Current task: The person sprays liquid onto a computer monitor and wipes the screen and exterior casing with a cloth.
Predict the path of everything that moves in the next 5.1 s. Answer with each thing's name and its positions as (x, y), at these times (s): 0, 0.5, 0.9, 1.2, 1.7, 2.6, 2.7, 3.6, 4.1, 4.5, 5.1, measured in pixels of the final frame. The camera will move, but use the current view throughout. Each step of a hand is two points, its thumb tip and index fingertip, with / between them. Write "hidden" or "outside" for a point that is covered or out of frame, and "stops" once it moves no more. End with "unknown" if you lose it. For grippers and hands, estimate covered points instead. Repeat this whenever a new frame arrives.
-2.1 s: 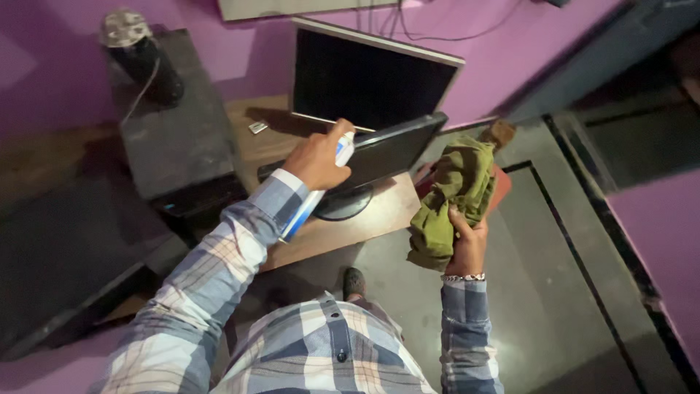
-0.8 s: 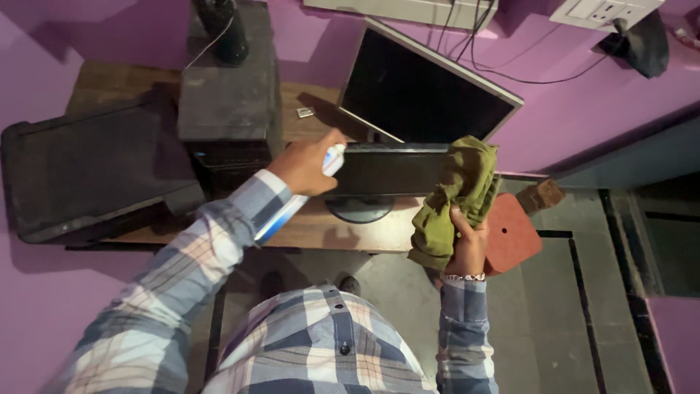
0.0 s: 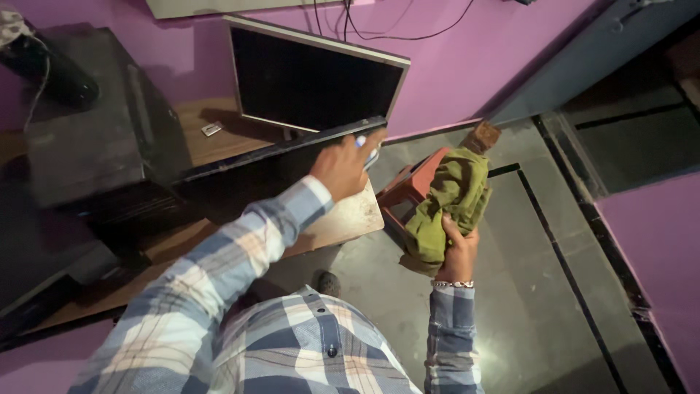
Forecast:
blue and white spray can: (364, 156) (321, 187) (272, 220) (259, 227) (272, 235) (161, 78) (153, 74) (112, 88) (119, 112) stops
olive green cloth: (446, 206) (393, 180) (394, 167) (389, 163) (390, 166) (385, 152) (386, 149) (383, 145) (389, 127) (273, 153) (288, 147)
black monitor with round base: (282, 175) (282, 175) (300, 177) (308, 182) (326, 162) (329, 160) (329, 159) (320, 162) (322, 166) (347, 153) (359, 146)
left hand: (357, 169)/(378, 130) (325, 204)/(332, 169) (277, 227)/(273, 197) (271, 234)/(253, 206) (275, 241)/(271, 207) (184, 71)/(110, 25) (162, 68)/(96, 31) (138, 101)/(36, 72) (269, 153)/(264, 154) (261, 164)/(258, 152) (275, 158)/(270, 151)
right hand: (447, 216)/(452, 202) (395, 187)/(400, 169) (394, 175)/(396, 159) (390, 171)/(393, 155) (391, 174)/(398, 155) (383, 161)/(392, 144) (383, 160)/(393, 143) (381, 150)/(389, 140) (379, 125)/(396, 116) (288, 176)/(282, 149) (300, 169)/(296, 147)

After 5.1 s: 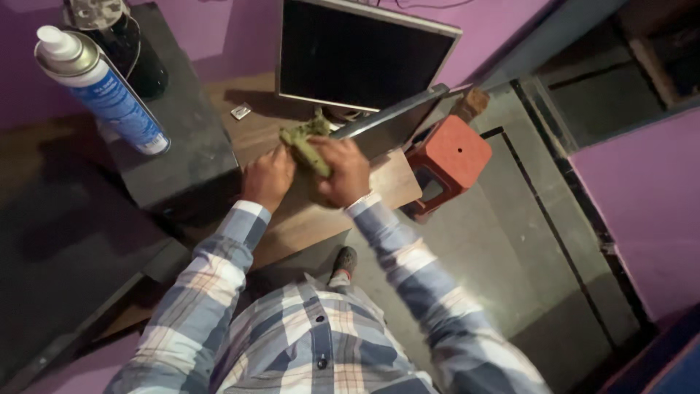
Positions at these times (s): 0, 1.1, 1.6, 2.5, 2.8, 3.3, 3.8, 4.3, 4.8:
olive green cloth: (306, 148) (399, 105) (410, 136) (347, 186) (362, 196) (346, 191) (343, 194) (335, 208) (335, 132)
black monitor with round base: (372, 137) (371, 130) (392, 126) (402, 125) (400, 126) (401, 122) (402, 122) (396, 123) (388, 121)
left hand: (290, 158)/(284, 151) (318, 161)/(304, 148) (338, 159)/(328, 139) (344, 162)/(348, 128) (341, 163)/(353, 127) (343, 159)/(356, 123) (346, 156)/(361, 119) (342, 155)/(355, 118) (319, 160)/(315, 157)
right hand: (320, 169)/(315, 147) (384, 132)/(409, 113) (405, 136)/(423, 133) (342, 194)/(364, 182) (366, 203)/(373, 184) (344, 207)/(343, 189) (345, 205)/(343, 187) (346, 221)/(340, 205) (346, 164)/(339, 131)

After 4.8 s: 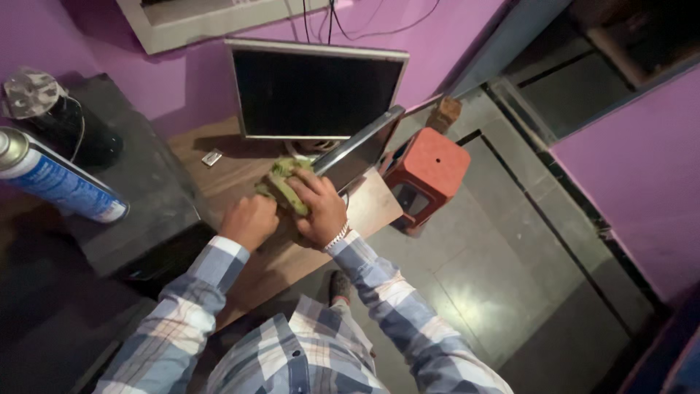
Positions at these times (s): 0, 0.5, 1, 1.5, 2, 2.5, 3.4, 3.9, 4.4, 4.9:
olive green cloth: (288, 184) (389, 130) (376, 125) (304, 219) (301, 236) (281, 166) (403, 239) (379, 290) (319, 314) (334, 185)
black monitor with round base: (348, 162) (330, 187) (327, 188) (347, 164) (352, 171) (358, 166) (313, 235) (290, 249) (306, 221) (323, 210)
left hand: (278, 210)/(274, 207) (285, 213)/(274, 192) (289, 207)/(278, 189) (295, 206)/(295, 172) (301, 205)/(303, 170) (282, 212)/(275, 198) (250, 219)/(234, 189) (328, 259)/(276, 232) (305, 260)/(283, 230) (316, 266)/(299, 222)
right hand: (303, 215)/(291, 182) (396, 130)/(397, 115) (375, 158)/(385, 133) (298, 239)/(320, 217) (303, 230)/(319, 223) (315, 197)/(304, 165) (395, 229)/(394, 220) (362, 282)/(353, 267) (314, 309)/(314, 283) (330, 178)/(333, 172)

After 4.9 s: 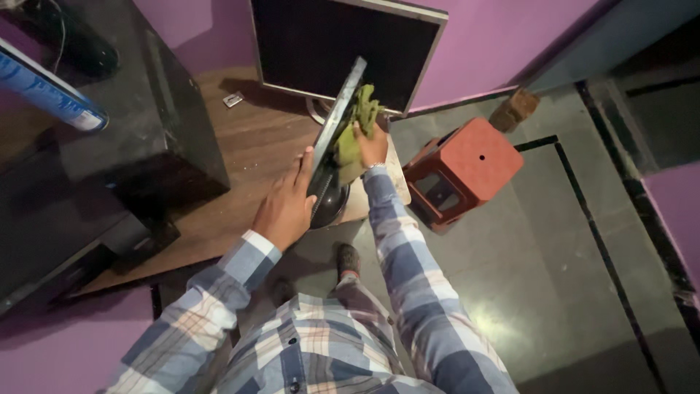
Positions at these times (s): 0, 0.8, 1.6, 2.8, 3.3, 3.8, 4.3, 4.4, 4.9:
olive green cloth: (357, 131) (368, 124) (339, 195) (316, 189) (319, 159) (341, 152) (354, 129) (348, 120) (388, 118)
black monitor with round base: (332, 142) (344, 128) (356, 130) (320, 161) (296, 158) (296, 154) (304, 161) (303, 162) (327, 162)
left hand: (314, 201)/(304, 149) (311, 192)/(307, 140) (321, 188)/(323, 136) (302, 241)/(274, 203) (332, 240)/(283, 182) (247, 97)/(232, 62) (242, 156)/(229, 141) (245, 163)/(231, 149) (274, 174)/(262, 159)
right hand: (354, 122)/(359, 117) (355, 128)/(355, 124) (336, 208)/(342, 187) (294, 217)/(321, 169) (344, 206)/(325, 158) (386, 178)/(344, 150) (389, 126)/(352, 135) (385, 123)/(348, 120) (388, 144)/(389, 106)

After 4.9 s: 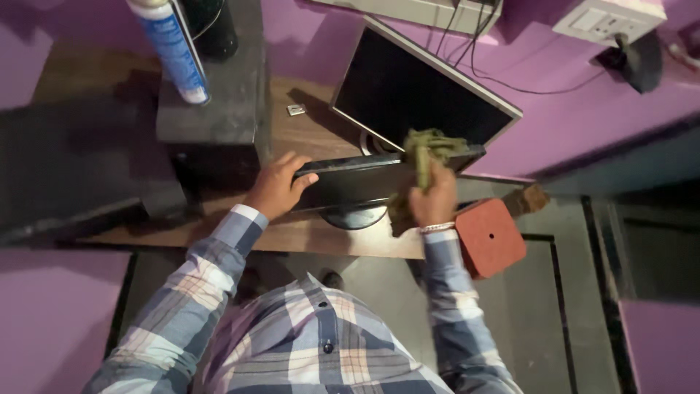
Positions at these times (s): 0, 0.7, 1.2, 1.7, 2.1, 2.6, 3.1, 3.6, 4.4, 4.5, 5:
olive green cloth: (424, 164) (412, 154) (428, 148) (368, 158) (472, 149) (405, 213) (391, 206) (416, 244) (418, 251) (407, 250) (298, 170)
black monitor with round base: (366, 182) (358, 176) (375, 175) (400, 171) (383, 178) (382, 169) stops
left hand: (315, 177)/(309, 161) (319, 175)/(317, 159) (314, 172)/(315, 154) (309, 169)/(318, 150) (313, 174)/(321, 155) (381, 232)/(390, 194) (385, 192)/(386, 173) (376, 232)/(398, 211) (382, 257)/(397, 282) (376, 260)/(391, 282) (321, 193)/(341, 195)
right hand: (416, 186)/(428, 154) (406, 184)/(415, 151) (424, 182)/(431, 145) (374, 193)/(376, 154) (470, 169)/(482, 139) (427, 223)/(418, 200) (400, 233)/(419, 215) (493, 248)/(475, 247) (512, 225)/(503, 198) (509, 220)/(506, 190) (448, 222)/(445, 201)

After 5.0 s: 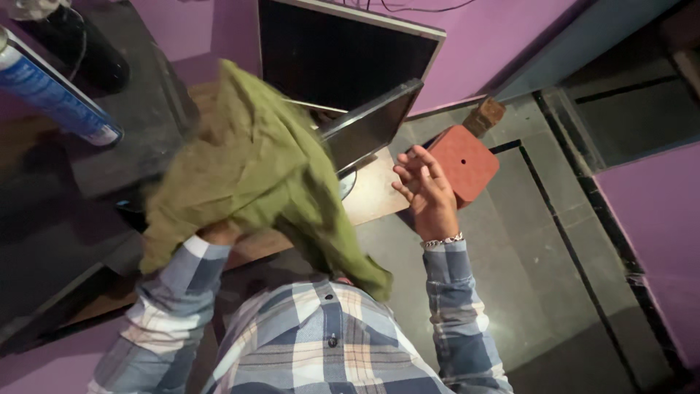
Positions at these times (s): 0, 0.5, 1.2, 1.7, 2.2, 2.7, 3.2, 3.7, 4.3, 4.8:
olive green cloth: (257, 175) (266, 181) (273, 181) (197, 235) (317, 195) (389, 200) (355, 184) (383, 182) (432, 85) (310, 146)
black monitor with round base: (355, 137) (355, 137) (355, 137) (323, 156) (347, 136) (347, 136) (347, 136) (347, 136) (340, 160) (364, 138)
left hand: (290, 190)/(311, 183) (295, 142)/(309, 128) (290, 158)/(298, 136) (225, 221)/(229, 191) (304, 201)/(310, 177) (306, 272)/(322, 252) (342, 205)/(337, 144) (362, 220)/(379, 170) (296, 172)/(276, 152) (292, 175)/(278, 170)
right hand: (425, 169)/(416, 149) (390, 157)/(390, 136) (359, 146)/(358, 119) (359, 144)/(358, 111) (352, 239)/(350, 183) (425, 195)/(421, 160) (383, 224)/(378, 177) (415, 205)/(380, 178) (422, 96)/(466, 72) (321, 176)/(322, 144)

